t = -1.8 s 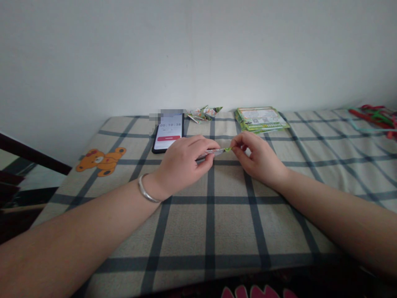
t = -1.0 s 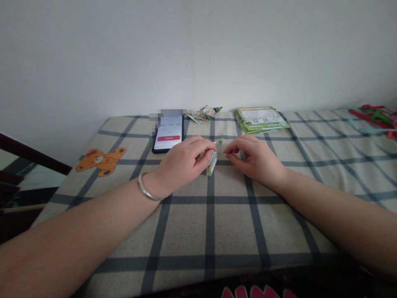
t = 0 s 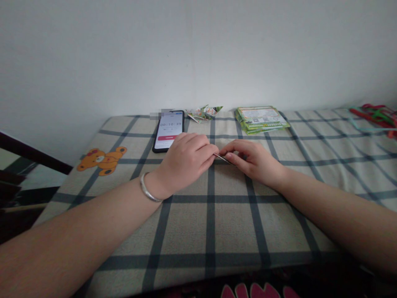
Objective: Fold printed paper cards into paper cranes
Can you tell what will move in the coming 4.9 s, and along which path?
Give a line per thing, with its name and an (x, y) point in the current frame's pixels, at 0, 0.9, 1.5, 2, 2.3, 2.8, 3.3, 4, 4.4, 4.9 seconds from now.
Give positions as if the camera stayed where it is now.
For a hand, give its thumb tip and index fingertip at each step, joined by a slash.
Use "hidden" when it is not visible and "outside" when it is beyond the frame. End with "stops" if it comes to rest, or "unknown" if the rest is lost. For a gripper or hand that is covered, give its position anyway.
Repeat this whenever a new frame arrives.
left hand: (215, 155)/(214, 155) (219, 160)/(214, 159) (216, 157)/(215, 160) (216, 155)/(215, 158) (216, 155)/(215, 159) (216, 157)/(215, 161) (220, 157)/(218, 160) (218, 156)/(217, 163) (215, 155)/(216, 162) (217, 152)/(217, 156)
right hand: (226, 156)/(221, 158) (227, 158)/(229, 160) (227, 158)/(227, 160) (226, 154)/(224, 158) (226, 158)/(224, 159) (229, 160)/(227, 162) (229, 158)/(228, 161) (229, 161)/(229, 162) (232, 159)/(231, 160) (233, 158)/(233, 160)

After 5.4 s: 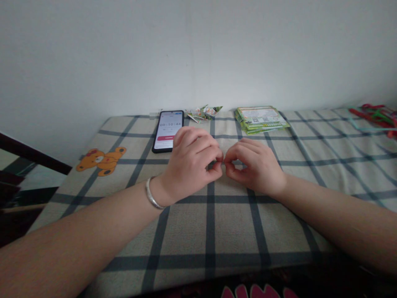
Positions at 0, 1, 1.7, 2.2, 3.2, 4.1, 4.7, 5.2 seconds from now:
folded green and white printed paper card: (221, 163) (221, 149) (220, 153) (223, 153) (221, 152) (221, 156) (221, 159) (221, 162)
left hand: (217, 158)/(218, 162) (208, 146)/(216, 147) (212, 147)/(214, 144) (219, 159)/(221, 146) (221, 159)/(223, 145) (216, 158)/(223, 146) (214, 160)/(225, 151) (215, 161)/(224, 156)
right hand: (229, 163)/(229, 167) (240, 149)/(240, 150) (228, 153)/(231, 149) (228, 152)/(229, 149) (227, 157)/(225, 146) (229, 155)/(227, 150) (232, 156)/(227, 151) (234, 160)/(226, 159)

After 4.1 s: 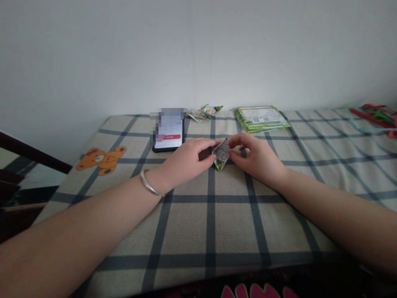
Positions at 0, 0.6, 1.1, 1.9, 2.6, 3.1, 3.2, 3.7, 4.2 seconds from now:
left hand: (216, 156)/(223, 144) (214, 159)/(225, 150) (215, 160)/(224, 154) (213, 156)/(216, 149) (211, 157)/(211, 155) (208, 157)/(211, 157) (208, 157)/(209, 158) (208, 159)/(210, 160) (208, 159)/(208, 161)
right hand: (229, 153)/(227, 148) (232, 155)/(227, 150) (233, 158)/(225, 157) (232, 155)/(228, 153) (229, 157)/(224, 153) (229, 161)/(223, 161) (229, 161)/(224, 161) (230, 165)/(222, 165) (228, 167)/(221, 167)

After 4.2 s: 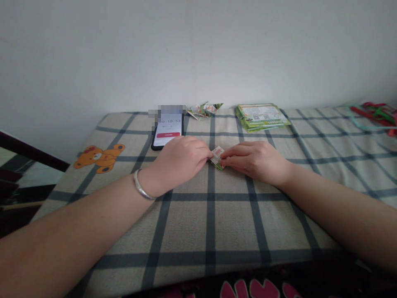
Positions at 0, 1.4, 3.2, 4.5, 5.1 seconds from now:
left hand: (208, 157)/(209, 159) (211, 158)/(212, 159) (210, 161)/(208, 159) (215, 166)/(209, 161) (211, 160)/(204, 163)
right hand: (228, 166)/(222, 166) (230, 162)/(219, 154) (236, 161)/(234, 163) (227, 166)/(229, 164) (231, 159)/(230, 159)

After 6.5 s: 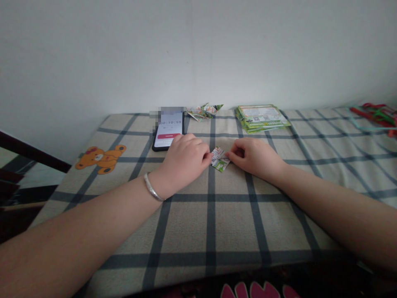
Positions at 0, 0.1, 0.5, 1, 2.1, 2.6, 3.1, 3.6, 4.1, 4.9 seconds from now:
left hand: (211, 154)/(203, 159) (211, 154)/(205, 156) (214, 159)/(208, 158) (216, 157)/(207, 161) (218, 163)/(215, 162) (215, 163)/(215, 161) (212, 163)/(214, 162) (212, 164)/(213, 166) (207, 166)/(211, 167) (205, 168)/(209, 170)
right hand: (227, 154)/(237, 159) (228, 155)/(237, 159) (230, 157)/(239, 160) (228, 158)/(237, 161) (228, 157)/(232, 158) (228, 165)/(221, 165) (228, 164)/(221, 166) (229, 164)/(221, 165) (231, 164)/(224, 165) (236, 163)/(235, 168)

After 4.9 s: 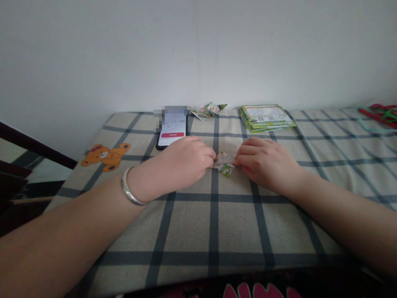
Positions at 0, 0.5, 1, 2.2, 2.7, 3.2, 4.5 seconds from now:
right hand: (240, 162)/(239, 168) (245, 163)/(239, 167) (247, 158)/(239, 162) (236, 160)/(234, 159) (235, 158)/(236, 160) (235, 163)/(234, 161) (241, 163)/(229, 163)

